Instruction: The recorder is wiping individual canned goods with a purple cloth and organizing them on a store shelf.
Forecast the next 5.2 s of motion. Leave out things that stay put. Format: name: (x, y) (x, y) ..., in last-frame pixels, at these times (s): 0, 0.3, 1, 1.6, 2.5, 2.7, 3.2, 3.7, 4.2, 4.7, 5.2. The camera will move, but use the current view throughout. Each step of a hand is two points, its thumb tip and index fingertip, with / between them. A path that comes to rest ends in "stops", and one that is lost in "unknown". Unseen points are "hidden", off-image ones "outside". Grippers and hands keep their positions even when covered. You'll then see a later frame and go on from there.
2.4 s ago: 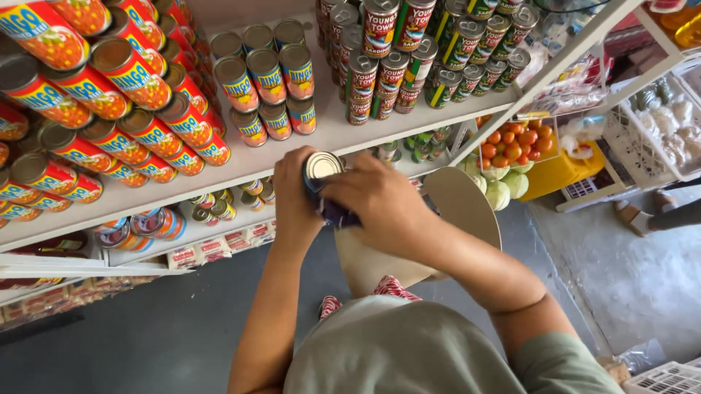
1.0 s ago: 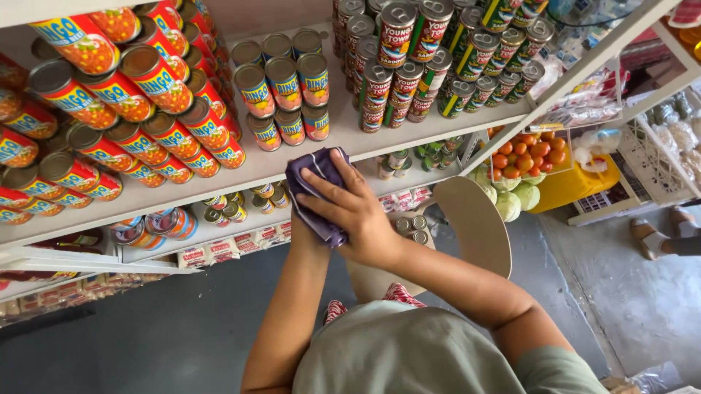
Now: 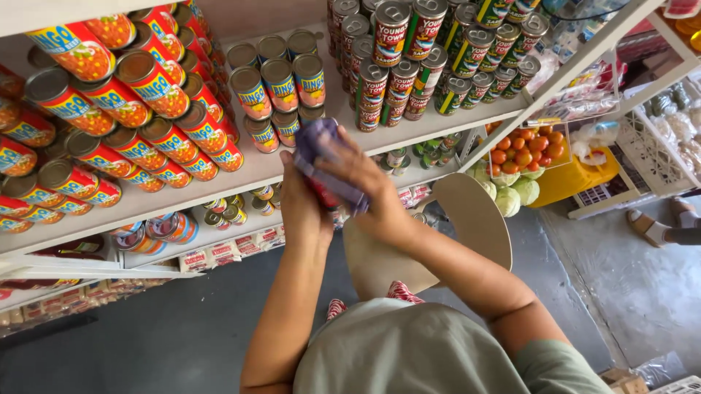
purple cloth with white stripes: (329, 162) (344, 152) (321, 174) (331, 151) (353, 206) (346, 194) (366, 177) (354, 189) (338, 147) (299, 89) (296, 87)
Bingo can with blue and red label: (319, 188) (328, 186) (333, 190) (337, 192) (303, 168) (303, 167) (309, 174) (306, 183) (278, 139) (240, 43) (241, 43)
left hand: (285, 153)/(311, 146) (300, 154)/(315, 148) (283, 151)/(320, 140) (297, 155)/(321, 146) (282, 152)/(301, 157) (286, 152)/(307, 158) (295, 165)/(300, 158) (321, 187)/(308, 168) (311, 143)/(276, 115) (262, 48)/(236, 18) (257, 40)/(242, 23)
right hand: (322, 202)/(313, 171) (336, 182)/(327, 162) (323, 191)/(314, 165) (327, 189)/(318, 157) (351, 209)/(331, 193) (343, 210)/(333, 190) (359, 197)/(348, 179) (349, 205)/(342, 189) (331, 147)/(334, 125) (294, 77)/(268, 43) (291, 74)/(268, 40)

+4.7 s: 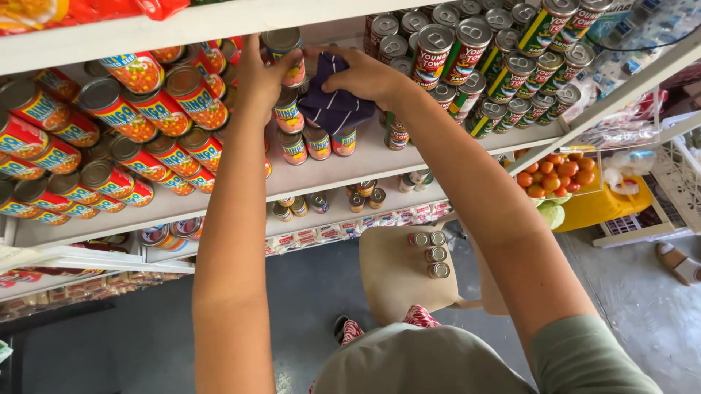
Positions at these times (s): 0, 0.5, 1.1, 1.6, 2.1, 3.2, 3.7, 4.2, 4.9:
purple cloth with white stripes: (333, 101) (330, 97) (409, 199) (441, 273) (452, 258) (367, 185) (357, 183) (348, 204) (369, 198)
Bingo can with blue and red label: (285, 57) (285, 57) hidden hidden hidden (308, 79) stops
Bingo can with blue and red label: (438, 270) (438, 270) (438, 270) (433, 251) (430, 242) (358, 220) (356, 223) (351, 216) (345, 208)
left hand: (299, 57)/(277, 27) (295, 49)/(282, 32) (383, 179)/(379, 172) (427, 264)/(418, 245) (434, 255)/(421, 236) (319, 183)/(346, 204) (319, 189)/(339, 199) (306, 190)/(333, 204) (312, 189)/(341, 204)
right hand: (330, 89)/(307, 54) (327, 85)/(306, 50) (411, 199)/(406, 180) (437, 263)/(440, 246) (443, 254)/(438, 240) (357, 215)/(346, 194) (348, 214)/(336, 191) (347, 229)/(340, 210) (359, 218)/(354, 200)

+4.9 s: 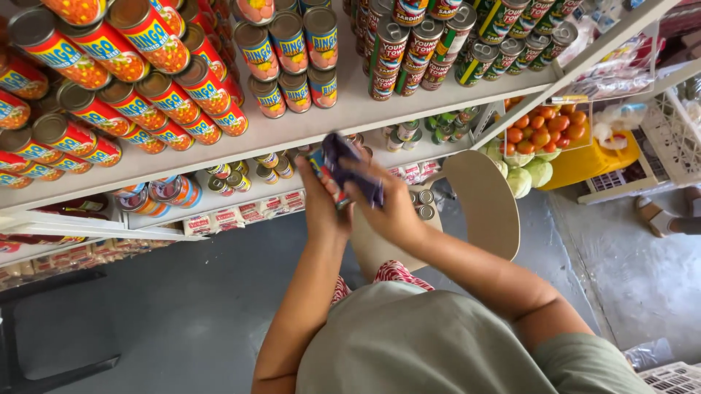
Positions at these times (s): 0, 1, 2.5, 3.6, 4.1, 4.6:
purple cloth with white stripes: (353, 167) (376, 185) (363, 166) (355, 45) (356, 48) (362, 138)
Bingo can with blue and red label: (329, 178) (343, 180) (336, 181) outside (302, 11) (300, 2)
left hand: (295, 160)/(326, 177) (363, 193)/(345, 156) (305, 171)/(325, 162) outside outside outside
right hand: (343, 188)/(337, 170) (374, 194)/(353, 173) (346, 178)/(346, 171) (364, 47)/outside (366, 47)/(364, 23) (366, 124)/(371, 106)

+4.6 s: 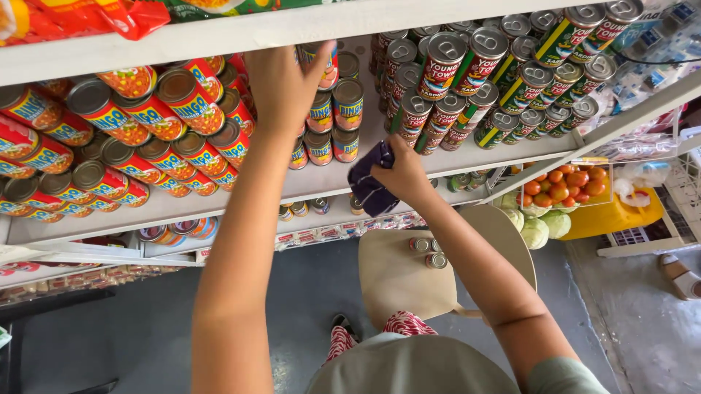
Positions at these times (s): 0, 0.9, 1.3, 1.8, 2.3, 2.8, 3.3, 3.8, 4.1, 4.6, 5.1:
purple cloth with white stripes: (372, 181) (359, 163) (361, 161) (364, 170) (400, 206) (434, 274) (436, 255) (419, 216) (359, 213) (344, 201) (347, 224)
Bingo can with blue and red label: (418, 244) (418, 244) (418, 244) (418, 244) (419, 238) (420, 233) (423, 244) (366, 230) (349, 238) (335, 234) (314, 194)
left hand: (329, 52)/(287, 21) (331, 142)/(280, 132) (335, 143)/(281, 138) (332, 145)/(274, 136) (353, 189)/(328, 173) (416, 251)/(421, 231) (427, 259)/(424, 237) (353, 218)/(360, 216) (320, 218)/(347, 218) (302, 208)/(328, 205) (301, 174)/(330, 177)
right hand: (377, 167)/(382, 150) (341, 140)/(362, 100) (341, 138)/(361, 99) (349, 148)/(369, 108) (392, 192)/(390, 168) (426, 264)/(436, 256) (432, 244)/(437, 245) (422, 218)/(422, 216) (349, 233)/(344, 210) (335, 229)/(331, 207) (354, 243)/(343, 221)

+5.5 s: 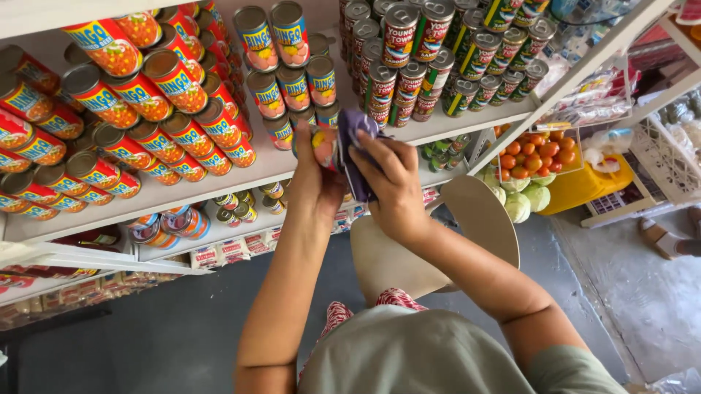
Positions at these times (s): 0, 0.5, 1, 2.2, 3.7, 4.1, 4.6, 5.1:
purple cloth with white stripes: (356, 151) (354, 148) (364, 126) (353, 160) (341, 162) (333, 177) (334, 141) (346, 144)
Bingo can with blue and red label: (324, 148) (315, 140) (338, 152) (334, 175) (318, 170) (312, 145) (335, 182) (329, 169)
left hand: (297, 126)/(326, 135) (291, 122)/(319, 127) (291, 120)/(336, 134) (365, 184)/(338, 152) (296, 149)/(320, 149) (285, 144)/(314, 134) (292, 154)/(320, 149) (295, 142)/(319, 150)
right hand: (366, 172)/(346, 150) (362, 175)/(337, 147) (348, 150)/(346, 115) (361, 177)/(347, 156) (338, 185)/(328, 159) (334, 205)/(327, 172) (336, 174)/(321, 142) (342, 173)/(334, 147)

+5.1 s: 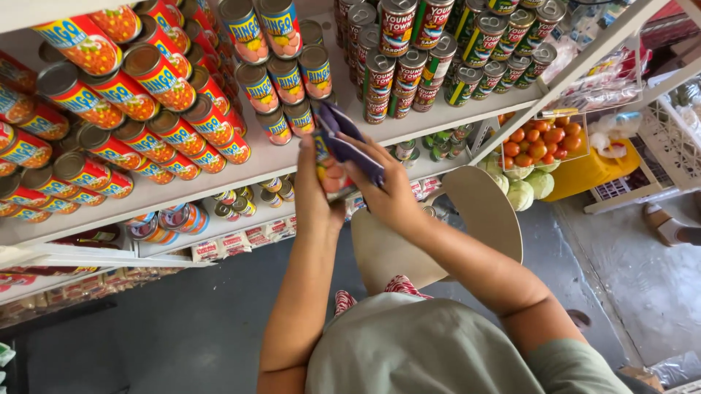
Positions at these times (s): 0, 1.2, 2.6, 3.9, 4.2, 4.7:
purple cloth with white stripes: (349, 144) (354, 185) (317, 98) (347, 141) (413, 238) (426, 274)
Bingo can with blue and red label: (332, 170) (320, 130) (305, 34) hidden hidden hidden
left hand: (296, 141)/(321, 149) (322, 120)/(301, 104) (310, 30)/(303, 39) unknown
right hand: (345, 174)/(337, 148) (353, 148)/(353, 147) (315, 74)/(318, 42) (344, 128)/(345, 91) (406, 226)/(418, 214) (413, 260)/(423, 242)

